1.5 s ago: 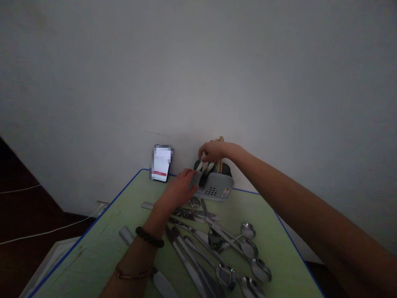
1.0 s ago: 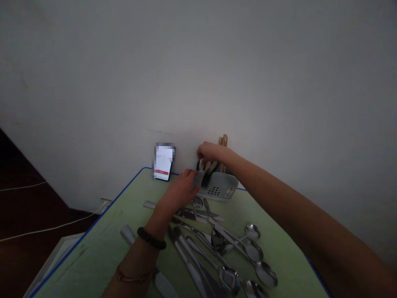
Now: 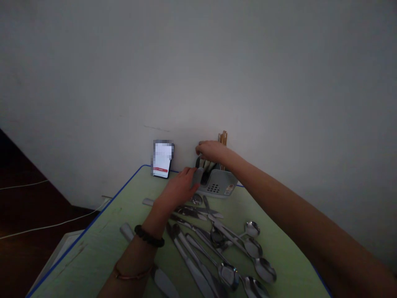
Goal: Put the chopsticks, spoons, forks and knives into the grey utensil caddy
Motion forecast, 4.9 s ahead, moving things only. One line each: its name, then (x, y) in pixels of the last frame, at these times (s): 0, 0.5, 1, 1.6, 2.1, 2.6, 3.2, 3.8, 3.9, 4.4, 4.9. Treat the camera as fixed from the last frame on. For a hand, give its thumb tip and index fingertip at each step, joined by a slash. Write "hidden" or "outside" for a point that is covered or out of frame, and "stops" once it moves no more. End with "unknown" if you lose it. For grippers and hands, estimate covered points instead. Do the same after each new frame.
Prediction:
small steel spoon: (195, 199) (195, 199) (195, 199) (192, 210) (207, 207) (223, 210) (231, 202) (224, 200) (224, 200) (224, 202) (225, 204)
left hand: (198, 183)/(197, 169) (201, 204)/(196, 197) (179, 216)/(179, 205) (174, 214)/(176, 213) (185, 207)/(186, 207) (212, 205)/(207, 204) (216, 201)/(214, 197) (213, 192)/(213, 188) (215, 193)/(212, 189) (214, 197)/(209, 197) (216, 200)/(212, 200)
right hand: (202, 156)/(198, 154) (233, 228)/(229, 222) (232, 230)/(226, 218) (228, 232)/(221, 221) (223, 217)/(220, 201) (232, 218)/(234, 225) (240, 211)/(236, 210) (233, 212)/(230, 218) (230, 211)/(229, 220) (233, 209)/(229, 217) (232, 214)/(233, 221)

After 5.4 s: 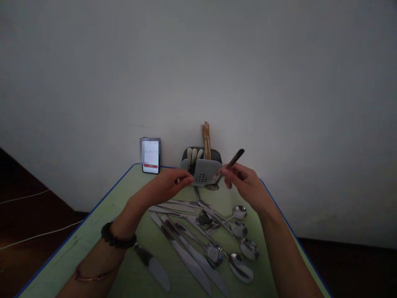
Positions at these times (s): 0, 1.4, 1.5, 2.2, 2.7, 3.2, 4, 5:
small steel spoon: (226, 170) (203, 180) (201, 181) (206, 174) (204, 179) (203, 176) (212, 138) (198, 152)
left hand: (194, 180)/(193, 184) (195, 184)/(182, 200) (194, 184)/(181, 198) (189, 178)/(187, 184) (191, 183)/(187, 194) (188, 196)/(186, 186) (180, 190)/(179, 187) (177, 195)/(176, 190)
right hand: (222, 169)/(221, 175) (223, 168)/(222, 184) (222, 170)/(223, 187) (230, 164)/(221, 171) (226, 166)/(218, 172) (225, 166)/(220, 166) (227, 125)/(224, 128) (198, 152)/(200, 157)

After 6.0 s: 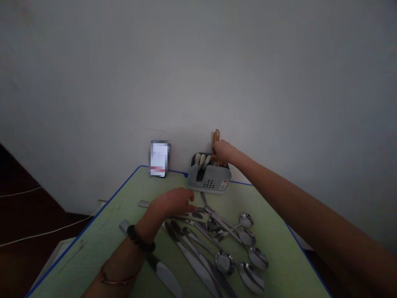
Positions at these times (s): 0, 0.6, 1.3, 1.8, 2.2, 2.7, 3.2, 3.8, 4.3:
square-bowled steel spoon: (211, 251) (211, 251) (211, 251) (211, 251) (211, 251) (211, 251) (211, 251) (208, 238) (210, 251)
large oval steel spoon: (235, 263) (235, 263) (235, 263) (235, 263) (235, 263) (235, 263) (234, 257) (232, 250) (229, 260)
steel table knife: (153, 261) (153, 261) (153, 261) (153, 261) (153, 261) (153, 261) (153, 261) (169, 251) (180, 247)
steel table knife: (195, 262) (195, 262) (195, 262) (195, 262) (195, 262) (195, 262) (195, 262) (204, 268) (212, 267)
steel table knife: (208, 266) (208, 266) (208, 266) (208, 266) (208, 266) (208, 266) (208, 266) (218, 273) (227, 271)
left hand: (195, 209)/(193, 202) (195, 219)/(197, 206) (195, 217)/(197, 206) (195, 217)/(197, 205) (195, 217)/(197, 205) (192, 223)/(197, 210) (210, 234)/(209, 212) (190, 238)/(192, 211) (201, 230)/(201, 219)
right hand: (213, 158)/(214, 156) (212, 156)/(212, 155) (212, 154)/(212, 151) (213, 151)/(212, 152) (213, 151)/(212, 152) (232, 199)/(228, 198) (224, 232)/(221, 212) (220, 231)/(217, 211) (237, 232)/(234, 227)

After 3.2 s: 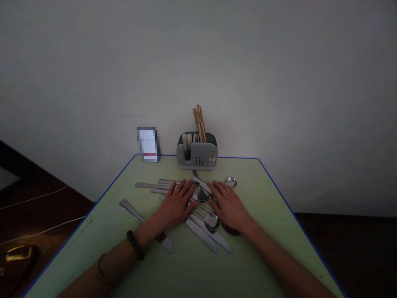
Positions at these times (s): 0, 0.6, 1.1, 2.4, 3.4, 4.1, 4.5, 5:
round steel soup spoon: (223, 185) (223, 185) (213, 192) (212, 184) (218, 176) (215, 183) (223, 172) (212, 160)
square-bowled steel spoon: (203, 217) (197, 206) (196, 215) stops
steel table knife: (146, 225) (160, 218) (169, 214) stops
left hand: (197, 202)/(197, 185) (180, 207)/(180, 186) (189, 200)/(191, 192) (194, 195)/(192, 190) (201, 187)/(202, 181) (193, 189)/(192, 188) (203, 182)/(205, 179) (201, 173)/(195, 182)
right hand: (211, 199)/(209, 184) (205, 199)/(205, 184) (224, 199)/(222, 195) (213, 192)/(219, 193) (223, 157)/(220, 167) (218, 186)/(217, 189) (223, 159)/(224, 166) (225, 149)/(223, 155)

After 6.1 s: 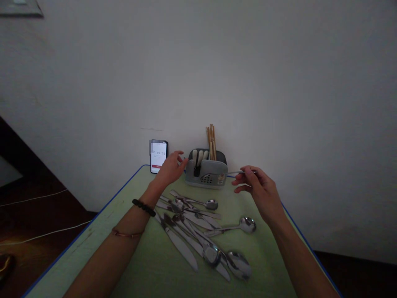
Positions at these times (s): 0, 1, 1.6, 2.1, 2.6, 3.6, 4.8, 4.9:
round steel soup spoon: (231, 173) (240, 175) (237, 176) (228, 150) (203, 153) (204, 155) hidden hidden
left hand: (186, 159)/(183, 154) (211, 154)/(209, 153) (207, 154)/(205, 158) (189, 162)/(190, 158) (190, 170)/(193, 158) (190, 173)/(193, 158) (191, 181)/(190, 164) (191, 186)/(190, 171)
right hand: (245, 168)/(241, 170) (252, 167)/(247, 169) (248, 169)/(244, 170) (245, 141)/(241, 143) (202, 151)/(201, 152) (202, 156)/(204, 160) (224, 187)/(219, 186) (224, 192)/(220, 190)

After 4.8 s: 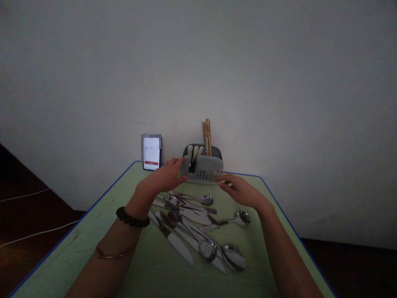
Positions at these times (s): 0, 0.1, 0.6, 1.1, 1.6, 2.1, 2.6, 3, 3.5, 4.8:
square-bowled steel spoon: (197, 238) (197, 238) (197, 238) (197, 238) (197, 238) (197, 238) (197, 238) (197, 237) (197, 225) (196, 208)
left hand: (186, 176)/(186, 160) (186, 181)/(186, 167) (189, 187)/(188, 176) (176, 207)/(183, 190) (172, 212)/(179, 200) (171, 208)/(177, 201) (181, 207)/(186, 197) (175, 223)/(182, 215) (185, 207)/(185, 204) (186, 196)/(183, 195)
right hand: (220, 183)/(215, 181) (220, 187)/(216, 186) (213, 186)/(212, 185) (213, 205)/(211, 199) (212, 206)/(211, 202) (212, 205)/(210, 201) (212, 206)/(210, 202) (214, 204)/(212, 199) (213, 204)/(211, 201) (213, 214)/(214, 210)

